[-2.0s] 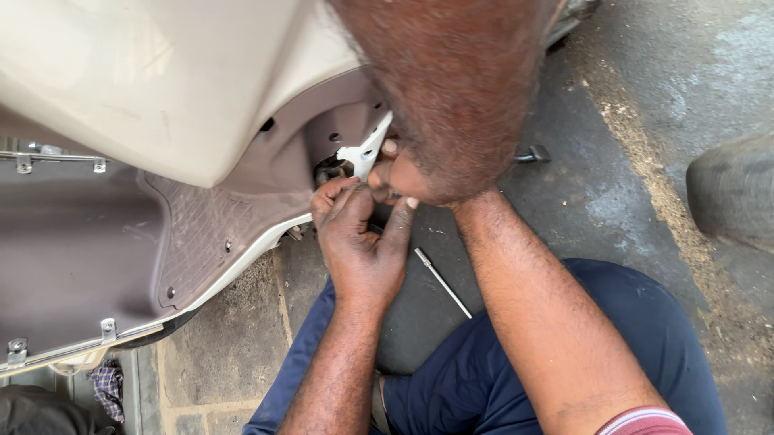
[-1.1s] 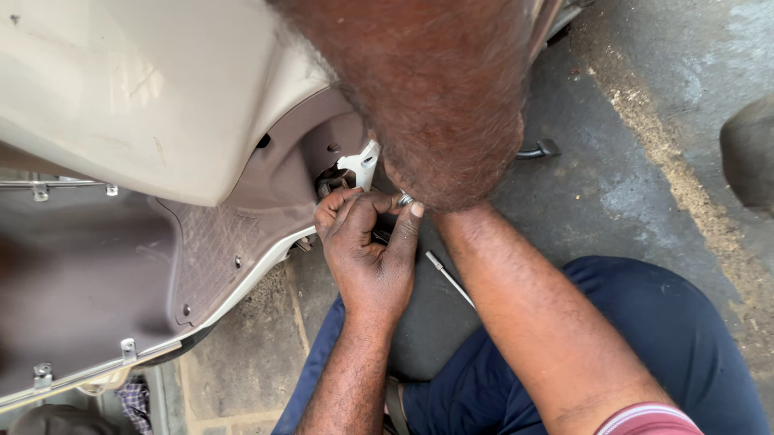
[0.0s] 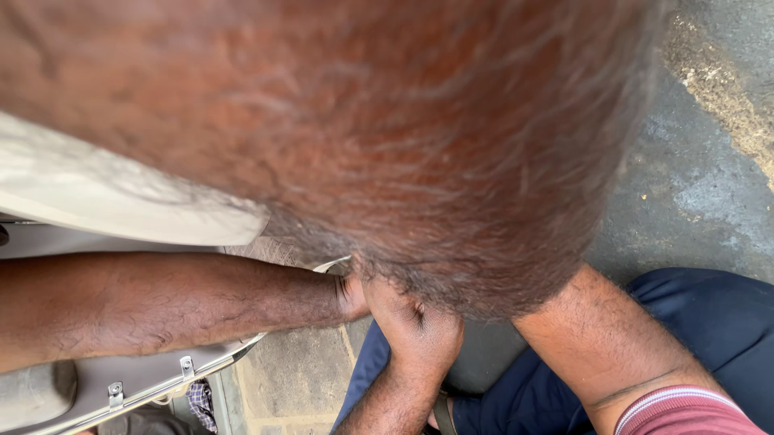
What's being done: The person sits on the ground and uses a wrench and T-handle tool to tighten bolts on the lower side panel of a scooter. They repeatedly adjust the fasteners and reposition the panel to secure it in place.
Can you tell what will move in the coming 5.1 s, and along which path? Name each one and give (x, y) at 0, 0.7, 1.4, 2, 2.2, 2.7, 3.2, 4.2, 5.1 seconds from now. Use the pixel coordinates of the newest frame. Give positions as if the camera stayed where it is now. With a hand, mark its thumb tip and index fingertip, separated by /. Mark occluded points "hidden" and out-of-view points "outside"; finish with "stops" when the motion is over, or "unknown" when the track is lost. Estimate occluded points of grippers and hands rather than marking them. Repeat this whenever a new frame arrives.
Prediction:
chrome side guard rail: hidden hidden (536, 102) (551, 78) (564, 70) (583, 60) (463, 142) (543, 46) outside
left hand: (444, 267)/(444, 248) (432, 235)/(403, 220) (431, 212)/(407, 209) (431, 202)/(400, 196) (432, 202)/(401, 195) (422, 206)/(407, 212) (405, 246)/(407, 193) (397, 202)/(385, 187) (480, 135)/(492, 102)
right hand: (408, 156)/(432, 139) (435, 129)/(465, 114) (483, 134)/(524, 128) (559, 118)/(519, 105) (584, 120)/(531, 108) (578, 130)/(535, 118) (521, 91)/(485, 72) (571, 55)/(513, 22) outside

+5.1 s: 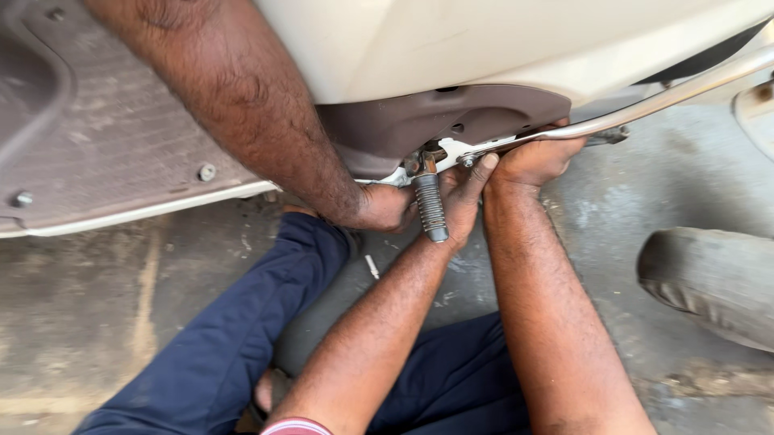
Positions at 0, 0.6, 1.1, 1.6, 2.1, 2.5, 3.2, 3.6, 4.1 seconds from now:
chrome side guard rail: (653, 106) (712, 90) outside outside outside (730, 78) (687, 92) (636, 112) (618, 122)
T-handle socket wrench: (373, 267) (363, 288) (453, 225) (459, 220) (595, 341) stops
left hand: (492, 156)/(490, 143) (524, 152)/(508, 138) (536, 143)/(518, 145) (525, 134)/(518, 136) (532, 144)/(524, 137) (524, 147)/(517, 141) (493, 158)/(514, 168) (490, 159)/(507, 172) (477, 164)/(485, 174)
right hand: (592, 119)/(561, 88) (593, 173)/(608, 155) outside outside (552, 164)/(555, 162) (535, 143)/(528, 134) (525, 144)/(517, 146) (518, 145)/(508, 139) (509, 151)/(506, 153)

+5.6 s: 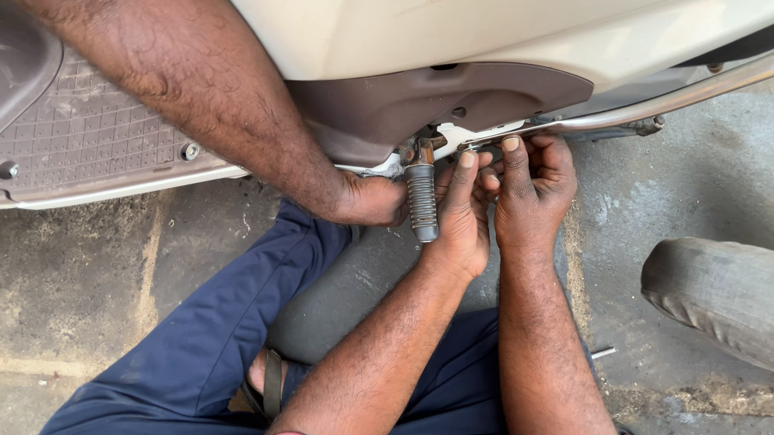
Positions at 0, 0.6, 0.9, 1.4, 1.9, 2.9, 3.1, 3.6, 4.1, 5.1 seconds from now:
chrome side guard rail: (653, 106) (647, 112) (651, 110) (659, 107) (651, 109) (656, 106) (651, 103) (584, 104) (547, 97) (552, 151)
silver bolt with washers: (469, 147) (472, 145) (469, 146) (470, 150) (472, 145) (460, 149) (464, 148) (467, 152) (459, 149) (473, 190)
left hand: (469, 159)/(485, 165) (473, 154)/(480, 168) (470, 153)/(484, 166) (471, 158)/(479, 164) (478, 155)/(481, 169) (470, 157)/(466, 147) (477, 163)/(475, 161) (458, 224)/(455, 179) (440, 164)/(432, 144) (451, 200)/(439, 135)
right hand: (511, 140)/(516, 143) (513, 140)/(525, 144) (512, 140)/(522, 142) (506, 142)/(517, 142) (509, 142)/(519, 145) (501, 144)/(513, 133) (499, 142)/(508, 133) (474, 139)/(483, 133) (468, 140)/(476, 134) (454, 201)/(475, 204)

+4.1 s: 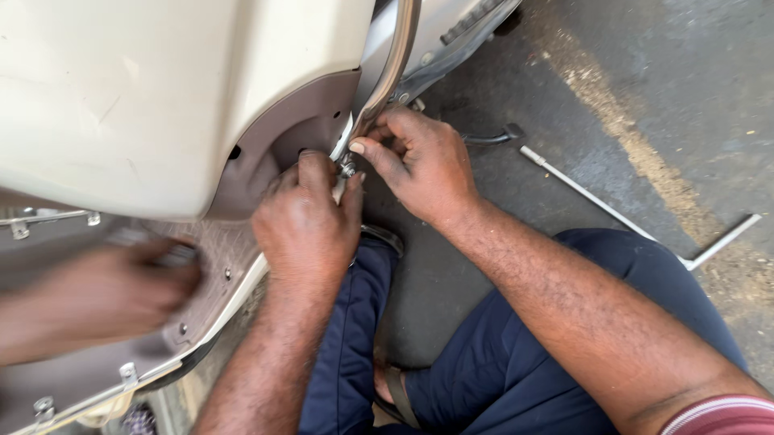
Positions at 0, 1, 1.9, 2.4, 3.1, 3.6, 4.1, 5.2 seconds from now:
chrome side guard rail: (398, 54) (441, 94) (450, 99) (457, 94) (442, 107) (476, 84) (486, 77) (468, 54)
silver bolt with washers: (348, 164) (379, 190) (385, 193) (370, 179) (350, 161) (352, 163) (361, 158) (396, 177)
left hand: (355, 180)/(326, 178) (379, 204)/(322, 170) (388, 211)/(366, 185) (384, 206)/(375, 200) (381, 212)/(370, 206) (397, 208)/(379, 205) (405, 198)/(391, 200) (369, 191)/(354, 173)
right hand: (358, 148)/(369, 132) (377, 206)/(396, 197) (388, 202)/(401, 192) (427, 151)/(419, 139) (354, 171)/(361, 152) (360, 172)/(366, 159) (371, 165)/(382, 155) (409, 181)/(416, 170)

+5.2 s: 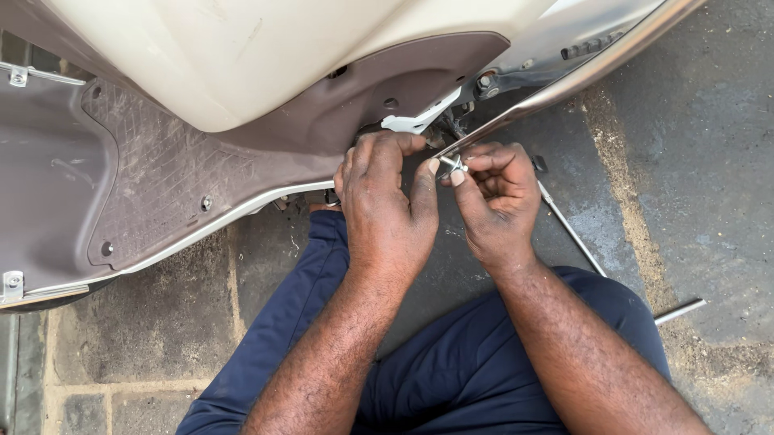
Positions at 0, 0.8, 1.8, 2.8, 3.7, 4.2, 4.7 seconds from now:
chrome side guard rail: (587, 75) (629, 45) (611, 33) (614, 23) (590, 42) (589, 37) (574, 48)
silver bolt with washers: (455, 166) (446, 154) (438, 134) (431, 126) (442, 125) stops
left hand: (426, 169)/(419, 146) (432, 167)/(424, 156) (434, 157)/(401, 134) (439, 142)/(410, 142) (451, 140)/(427, 144) (447, 142)/(413, 125) (447, 140)/(411, 115)
right hand: (458, 174)/(473, 166) (454, 163)/(466, 144) (456, 140)/(470, 105) (465, 110)/(474, 95) (711, 15)/(606, 25) (680, 19)/(599, 19) (647, 32)/(586, 20)

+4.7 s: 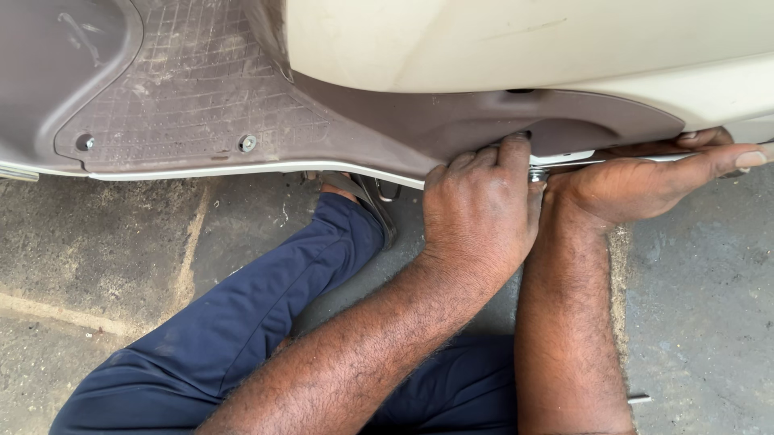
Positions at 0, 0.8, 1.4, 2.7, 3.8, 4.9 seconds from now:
chrome side guard rail: (683, 156) (743, 145) (760, 142) outside outside outside
left hand: (538, 187)/(516, 150) (525, 186)/(510, 157) (526, 177)/(515, 157) (676, 82)/outside (686, 79)/outside (631, 101)/outside
right hand: (745, 170)/(685, 133) (707, 152)/(696, 103) (676, 140)/(703, 97) (644, 129)/(639, 96) (562, 217)/(571, 179) (626, 413)/(643, 376)

